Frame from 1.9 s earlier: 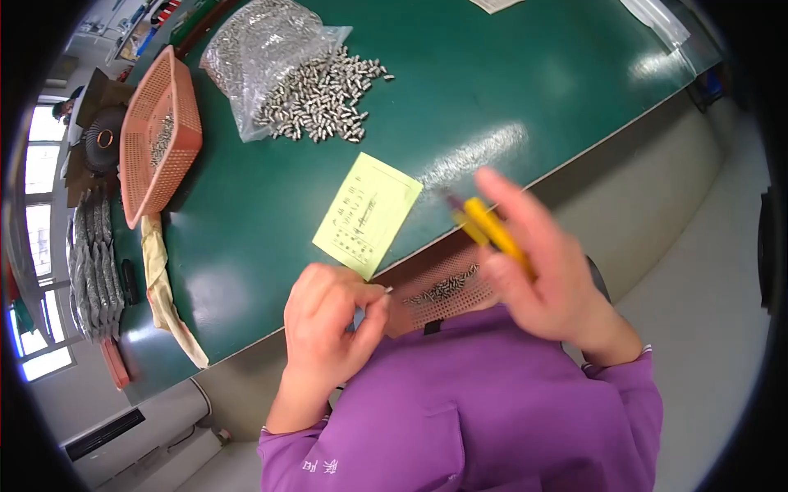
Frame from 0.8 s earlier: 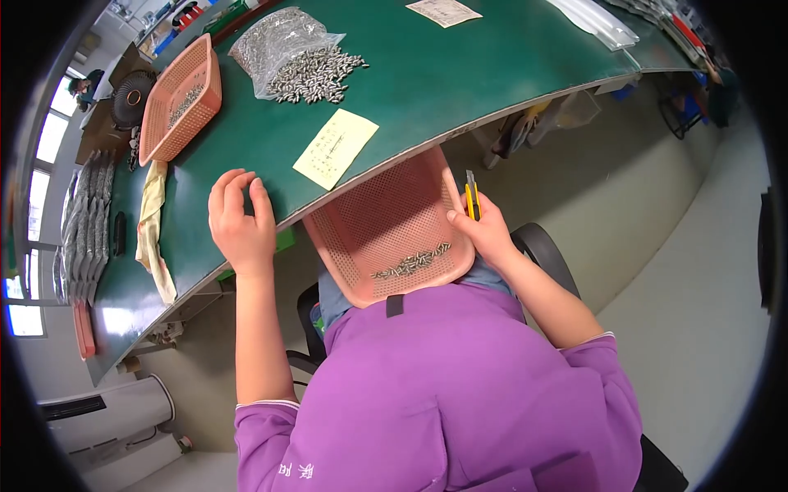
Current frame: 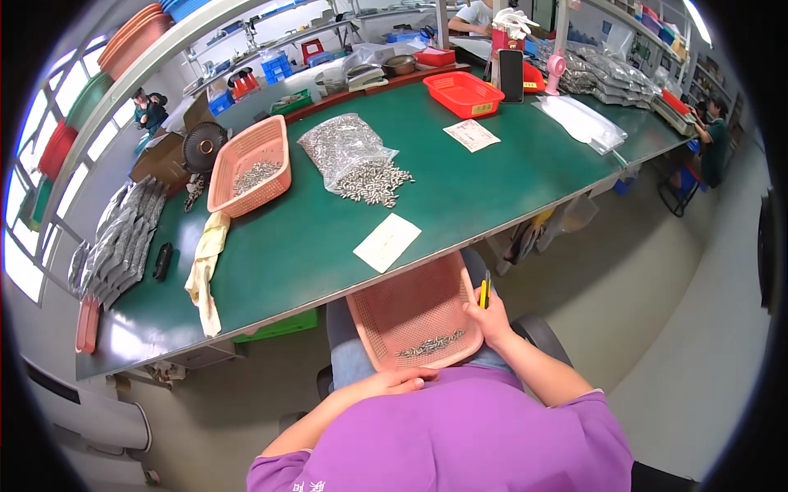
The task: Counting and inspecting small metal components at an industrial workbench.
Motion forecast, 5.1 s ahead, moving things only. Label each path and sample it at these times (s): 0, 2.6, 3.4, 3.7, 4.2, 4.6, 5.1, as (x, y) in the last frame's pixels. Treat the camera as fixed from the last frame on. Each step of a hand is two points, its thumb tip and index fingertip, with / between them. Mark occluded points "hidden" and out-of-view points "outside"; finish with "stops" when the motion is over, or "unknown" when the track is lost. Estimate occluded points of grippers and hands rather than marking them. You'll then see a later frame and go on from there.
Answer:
yellow utility knife: (485, 292) (461, 171) stops
heap of small metal pins: (373, 183) (375, 190) (382, 198) (380, 200) (380, 199) (380, 202) (375, 192)
left hand: (423, 382)/(437, 375) (361, 222)/(348, 183) (366, 225)/(355, 186) (360, 215)/(335, 174) (367, 221)/(338, 176) (366, 222)/(343, 179) (373, 234)/(352, 188)
right hand: (463, 306)/(472, 300) (374, 199)/(359, 181) (347, 184)/(344, 168) (360, 191)/(349, 177) (342, 170)/(337, 154) (356, 190)/(347, 177) (370, 212)/(356, 186)

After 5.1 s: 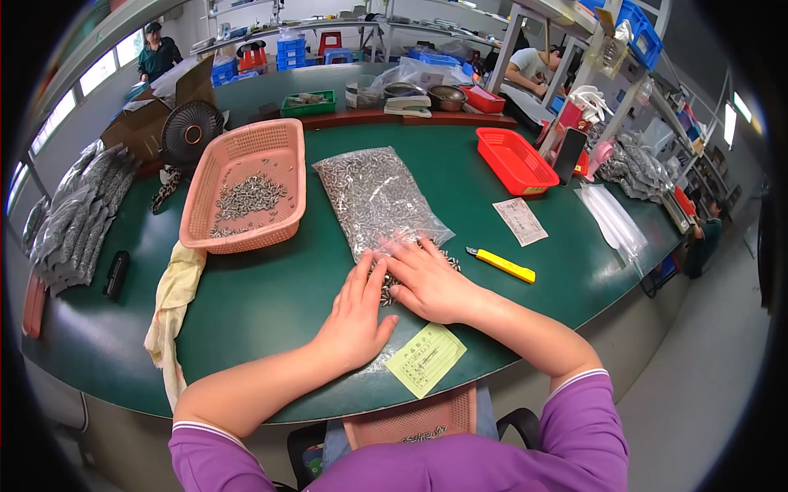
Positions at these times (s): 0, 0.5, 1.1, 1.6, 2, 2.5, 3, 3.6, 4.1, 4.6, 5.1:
yellow utility knife: (502, 264) (502, 264) (502, 264) (502, 264) (502, 264) (502, 264) (502, 264) (502, 264) (495, 263) (465, 385) (431, 384)
left hand: (390, 320)/(378, 259) (392, 331)/(385, 272) (401, 349)/(407, 294) (335, 284)/(338, 271) (355, 305)/(364, 294) (363, 303)/(369, 284) (353, 303)/(364, 272) (357, 298)/(362, 266) (347, 292)/(349, 260) (386, 376)/(391, 341) (384, 379)/(386, 373)
right hand: (392, 292)/(379, 253) (422, 262)/(413, 250) (461, 227)/(453, 224) (449, 245)/(436, 240) (441, 256)/(428, 248) (383, 331)/(386, 325) (391, 320)/(393, 311) (434, 254)/(436, 248) (502, 278)/(506, 262) (466, 400)/(464, 369) (450, 416)/(436, 380)

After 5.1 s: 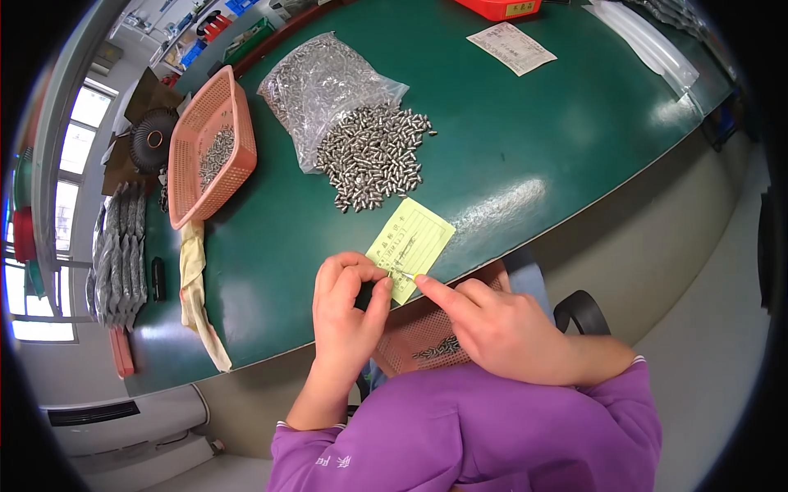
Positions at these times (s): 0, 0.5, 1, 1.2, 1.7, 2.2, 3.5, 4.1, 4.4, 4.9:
yellow utility knife: (422, 282) (414, 278) (417, 277) (417, 279) (411, 278) (458, 253) (472, 265) (443, 274) (415, 263) (409, 266)
left hand: (381, 281)/(375, 275) (385, 283)/(378, 278) (384, 282)/(377, 280) (383, 281)/(376, 279) (383, 282)/(378, 279) (406, 315)/(391, 281) (351, 221)/(347, 217) (392, 270)/(387, 261) (393, 272)/(390, 263) (392, 275)/(387, 270)
right hand: (462, 319)/(423, 278) (453, 324)/(419, 283) (456, 318)/(418, 277) (458, 319)/(420, 279) (453, 330)/(419, 283) (486, 288)/(457, 238) (495, 291)/(469, 248) (470, 315)/(440, 259) (465, 311)/(426, 266) (459, 320)/(419, 272)

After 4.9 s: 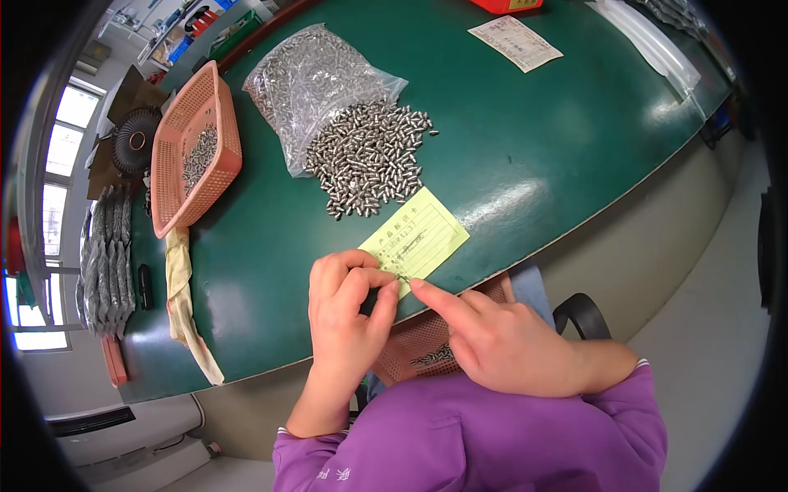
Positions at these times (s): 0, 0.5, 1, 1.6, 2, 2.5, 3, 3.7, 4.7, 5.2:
yellow utility knife: (411, 283) (456, 252) (510, 212) (466, 292) (413, 281) (440, 281) (468, 280) (466, 292) (414, 282) (414, 284)
small metal pin: hidden hidden (337, 230) (346, 230) (393, 279) (394, 281) hidden hidden hidden hidden
small metal pin: hidden hidden hidden hidden hidden hidden hidden (350, 261) (398, 278) (400, 279)
left hand: (390, 286)/(385, 281) (391, 286)/(386, 284) (338, 244)/(330, 233) (340, 242)/(332, 239) (383, 284)/(377, 287) (387, 286)/(379, 290) (354, 266)/(349, 258) (346, 264)/(341, 254) (391, 285)/(383, 281) (391, 288)/(386, 282)
right hand: (461, 333)/(420, 285) (459, 339)/(421, 286) (500, 233)/(491, 165) (470, 308)/(443, 255) (462, 318)/(426, 282) (458, 325)/(421, 286) (487, 308)/(461, 262) (482, 312)/(456, 269) (457, 324)/(424, 286) (457, 326)/(425, 286)

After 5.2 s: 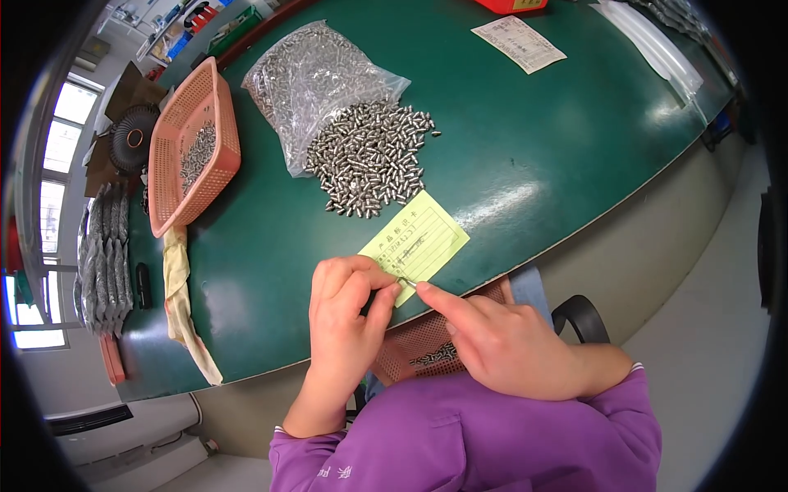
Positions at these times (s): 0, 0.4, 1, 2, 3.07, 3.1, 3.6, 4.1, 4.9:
yellow utility knife: (415, 285) (412, 286) (455, 288) (415, 283) hidden hidden (507, 149) (536, 153) (554, 129)
left hand: (391, 289)/(386, 283) (393, 291)/(388, 284) (367, 235)/(356, 225) (393, 286)/(387, 287) (391, 286)/(385, 290) (391, 288)/(386, 290) (356, 233)/(359, 219) (344, 237)/(340, 233) (341, 332)/(328, 337)
right hand: (457, 328)/(426, 287) (460, 329)/(422, 285) (477, 312)/(451, 268) (461, 322)/(430, 283) (456, 320)/(423, 279) (460, 316)/(428, 273) (515, 179)/(504, 125) (544, 141)/(527, 95) (537, 146)/(535, 131)

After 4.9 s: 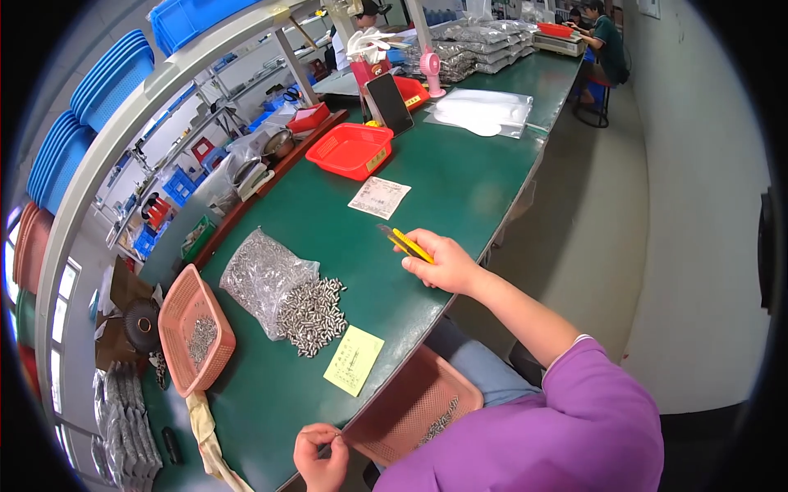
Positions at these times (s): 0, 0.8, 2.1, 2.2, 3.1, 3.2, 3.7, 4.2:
yellow utility knife: (410, 246) (455, 375) (453, 347) (418, 356) (373, 377) (374, 376) (373, 376) (393, 364)
small metal pin: (340, 434) hidden (367, 442) (354, 414) (367, 380) (367, 379) (367, 380) (368, 386)
left hand: (338, 435)/(328, 439) (385, 457)/(379, 462) (366, 444)/(360, 448) (355, 421)/(348, 423) (365, 388)/(358, 386) (365, 387)/(359, 386) (366, 388)/(359, 386) (367, 394)/(361, 391)
right hand: (402, 264)/(401, 254) (445, 384)/(440, 353) (445, 362)/(438, 343) (424, 368)/(414, 350) (411, 389)/(376, 370) (413, 390)/(378, 370) (413, 389)/(376, 367) (411, 373)/(379, 349)

